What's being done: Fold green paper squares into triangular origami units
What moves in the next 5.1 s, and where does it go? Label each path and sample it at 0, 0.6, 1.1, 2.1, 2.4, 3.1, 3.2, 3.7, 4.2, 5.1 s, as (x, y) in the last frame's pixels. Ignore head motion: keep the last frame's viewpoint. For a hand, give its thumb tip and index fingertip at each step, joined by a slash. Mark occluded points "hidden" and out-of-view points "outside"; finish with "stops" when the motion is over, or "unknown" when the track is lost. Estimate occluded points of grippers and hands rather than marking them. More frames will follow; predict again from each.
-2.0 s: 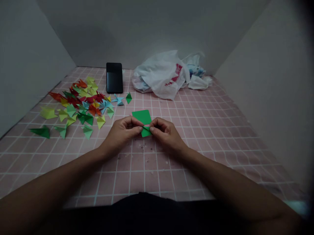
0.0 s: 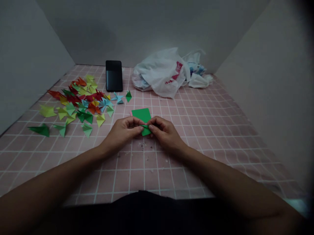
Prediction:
folded green origami paper: (146, 130) (144, 130) (143, 129) (144, 131) (145, 130) (145, 132) (145, 132) (146, 133) (142, 125) (147, 124)
left hand: (147, 129)/(145, 126) (145, 127)/(143, 125) (143, 126)/(142, 124) (146, 126)/(144, 128) (146, 126)/(144, 128) (146, 126)/(145, 129) (145, 127)/(145, 129) (146, 128)/(147, 129) (143, 122)/(140, 122) (149, 128)/(146, 122)
right hand: (147, 127)/(148, 127) (147, 129)/(148, 129) (150, 130)/(148, 134) (146, 128)/(152, 126) (148, 125)/(150, 124) (148, 128)/(148, 131) (148, 125)/(150, 132) (147, 126)/(152, 133) (147, 128)/(145, 127) (152, 123)/(154, 128)

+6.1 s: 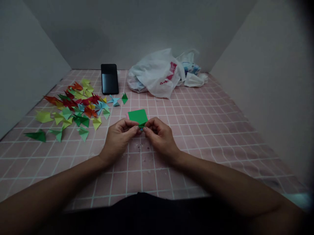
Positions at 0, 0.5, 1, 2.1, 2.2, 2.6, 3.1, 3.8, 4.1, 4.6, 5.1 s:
right hand: (143, 128)/(146, 130) (145, 126)/(148, 130) (143, 126)/(148, 129) (141, 127)/(146, 130) (141, 127)/(146, 130) (142, 126)/(147, 123) (143, 128)/(146, 129) (143, 130)/(148, 131) (142, 129)/(147, 125) stops

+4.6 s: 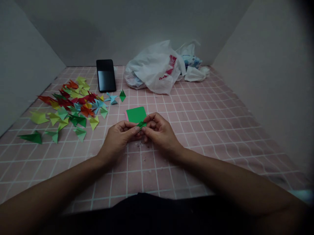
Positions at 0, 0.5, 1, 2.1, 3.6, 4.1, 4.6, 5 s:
folded green origami paper: (141, 125) (142, 127) (141, 130) (140, 129) (141, 130) stops
right hand: (140, 129)/(145, 122) (141, 130)/(145, 123) (142, 125)/(144, 127) (142, 127)/(144, 128) (143, 127)/(146, 131) stops

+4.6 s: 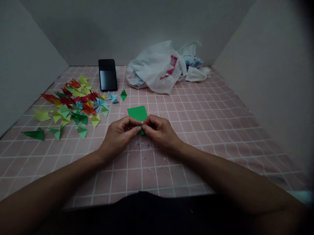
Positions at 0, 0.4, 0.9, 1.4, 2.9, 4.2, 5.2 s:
folded green origami paper: (142, 130) (142, 130) (141, 131) (141, 129) (140, 123) (143, 126) (142, 126)
right hand: (143, 126)/(146, 130) (143, 125)/(146, 130) (142, 127)/(146, 132) (142, 125)/(144, 129) (142, 127)/(144, 128) (143, 127)/(146, 119) (144, 126)/(148, 121)

